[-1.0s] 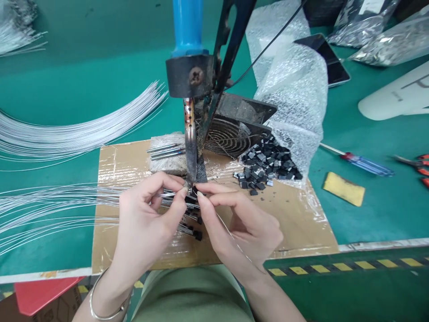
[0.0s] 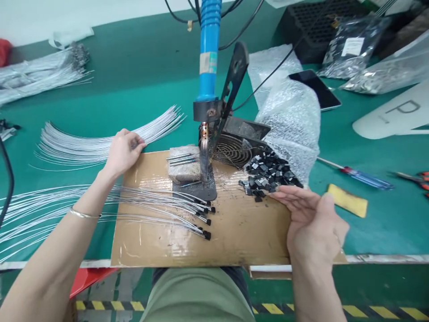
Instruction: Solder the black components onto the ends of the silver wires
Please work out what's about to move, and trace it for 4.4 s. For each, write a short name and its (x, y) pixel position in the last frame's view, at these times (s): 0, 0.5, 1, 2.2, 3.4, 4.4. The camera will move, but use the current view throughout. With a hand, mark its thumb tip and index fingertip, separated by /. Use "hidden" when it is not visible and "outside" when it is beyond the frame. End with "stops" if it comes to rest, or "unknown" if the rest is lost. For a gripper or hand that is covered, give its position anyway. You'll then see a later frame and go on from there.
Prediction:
thin solder wire: (307, 204) (300, 203) hidden (244, 241) (241, 230) (241, 225)
pair of silver wires: hidden (119, 142) (72, 186) (107, 203) (129, 207) (130, 207)
left hand: (146, 145)/(144, 145) (131, 132)/(125, 132) (130, 190)/(127, 200) (170, 229)/(169, 239) (200, 217)/(199, 224) (202, 219)/(202, 230)
right hand: (333, 193)/(286, 192) (312, 189)/(280, 194) (287, 199)/(268, 211) (209, 232)/(217, 245) (214, 215)/(206, 216) (210, 219)/(210, 221)

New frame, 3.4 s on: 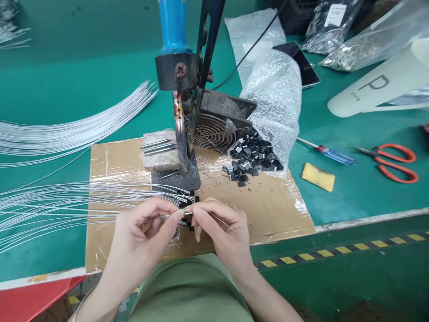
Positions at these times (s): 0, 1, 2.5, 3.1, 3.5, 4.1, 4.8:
thin solder wire: (225, 224) (224, 218) (225, 220) (224, 224) (225, 217) (225, 219) (227, 214)
pair of silver wires: (87, 216) (88, 216) (91, 221) (90, 221) (90, 221) (92, 213) (94, 210)
right hand: (195, 210)/(186, 212) (192, 216)/(192, 217) (195, 209)/(192, 213) (193, 213)/(191, 211) (202, 207)/(191, 206) (194, 211)/(191, 211) (196, 213)/(196, 217)

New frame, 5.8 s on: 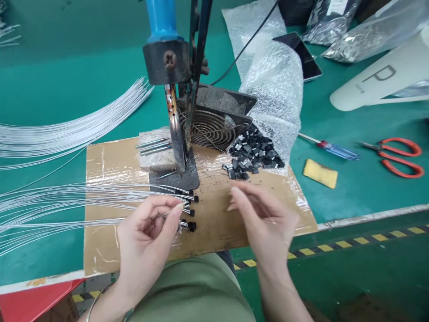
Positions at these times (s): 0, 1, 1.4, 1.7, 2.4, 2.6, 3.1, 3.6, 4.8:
thin solder wire: (263, 207) (259, 216) (236, 217) (236, 216) (230, 213) (230, 213) (223, 218) (227, 221) (228, 204)
pair of silver wires: (87, 222) (88, 214) (88, 215) (89, 216) (93, 212) (93, 211) (91, 200) (87, 199) (84, 190)
small black component: hidden (221, 190) (197, 200) (197, 200) (190, 203) (190, 203) (188, 196) (186, 188) (183, 177)
left hand: (179, 207)/(181, 208) (177, 207)/(179, 212) (177, 204)/(180, 207) (177, 204)/(180, 207) (183, 204)/(187, 210) (183, 204)/(186, 210) (186, 199)/(186, 205) (180, 190)/(181, 197) (174, 180)/(176, 183)
right hand: (232, 191)/(230, 188) (223, 188)/(220, 189) (199, 199)/(196, 196) (200, 197)/(197, 197) (194, 198)/(188, 198) (194, 197)/(188, 198) (216, 197)/(203, 175) (202, 200)/(207, 211) (199, 184)/(206, 197)

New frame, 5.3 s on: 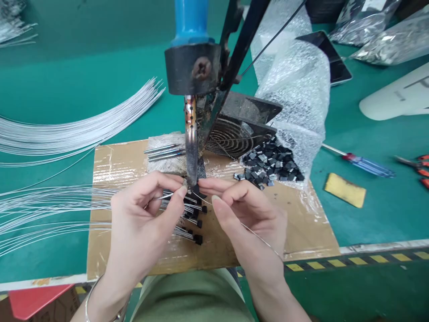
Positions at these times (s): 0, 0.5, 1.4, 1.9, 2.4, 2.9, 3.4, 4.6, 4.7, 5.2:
thin solder wire: (245, 226) (244, 231) (240, 233) (239, 233) (238, 232) (238, 235) (235, 236) stops
left hand: (183, 192)/(186, 196) (184, 191)/(185, 197) (184, 192)/(185, 197) (185, 193)/(186, 198) (184, 194)/(186, 199) (184, 193)/(185, 200) (183, 193)/(185, 200) (182, 196)/(187, 203) stops
right hand: (210, 198)/(217, 214) (210, 200)/(217, 217) (208, 202)/(215, 218) (207, 202)/(213, 218) (207, 201)/(212, 217) (206, 202)/(210, 215) (204, 204)/(208, 217) (203, 206)/(203, 212) stops

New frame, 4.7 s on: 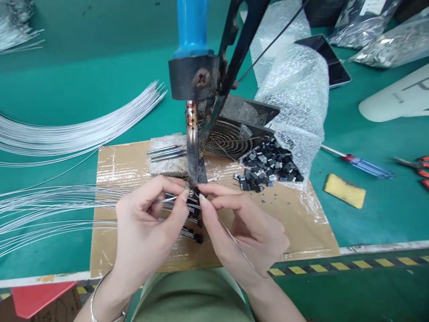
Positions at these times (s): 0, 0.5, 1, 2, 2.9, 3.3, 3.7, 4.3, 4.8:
thin solder wire: (232, 237) (232, 236) (232, 237) (304, 203) (299, 211) (284, 221) (252, 267) (241, 251) (239, 254)
pair of silver wires: hidden hidden hidden hidden (82, 135) (71, 176) (57, 229) (63, 226) (82, 226)
left hand: (184, 196)/(189, 202) (183, 197)/(186, 204) (184, 196)/(187, 203) (110, 144)/(108, 143) (92, 130)/(94, 129) unknown
right hand: (203, 205)/(203, 209) (203, 204)/(202, 208) (203, 203)/(203, 209) (321, 190)/(284, 185) (306, 189)/(273, 191) (296, 219)/(266, 233) (213, 268)/(214, 272) (201, 245)/(207, 256) (203, 238)/(205, 250)

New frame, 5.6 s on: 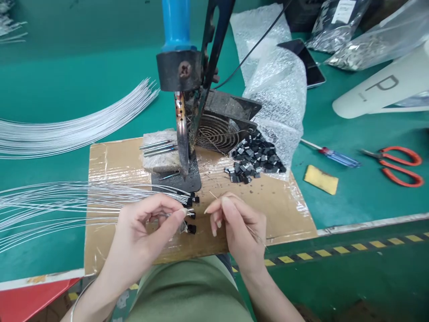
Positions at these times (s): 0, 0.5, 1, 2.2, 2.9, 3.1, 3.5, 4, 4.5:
thin solder wire: (236, 217) (227, 221) (227, 220) (231, 218) (230, 222) (229, 220) (227, 223) (228, 219) (227, 218)
pair of silver wires: (90, 208) (91, 211) (91, 214) (91, 220) (90, 221) (89, 221) (90, 219) (92, 215) (91, 214)
left hand: (184, 211)/(185, 219) (184, 212)/(184, 218) (183, 211)/(185, 219) (184, 217)/(185, 228) (183, 210)/(184, 218) stops
right hand: (224, 200)/(205, 214) (196, 211)/(190, 208) (194, 213)/(190, 211) (199, 216)/(196, 219) (197, 208)/(193, 213) (201, 206)/(192, 206) (192, 212)/(190, 212) (196, 212)/(194, 215) (197, 210)/(194, 216)

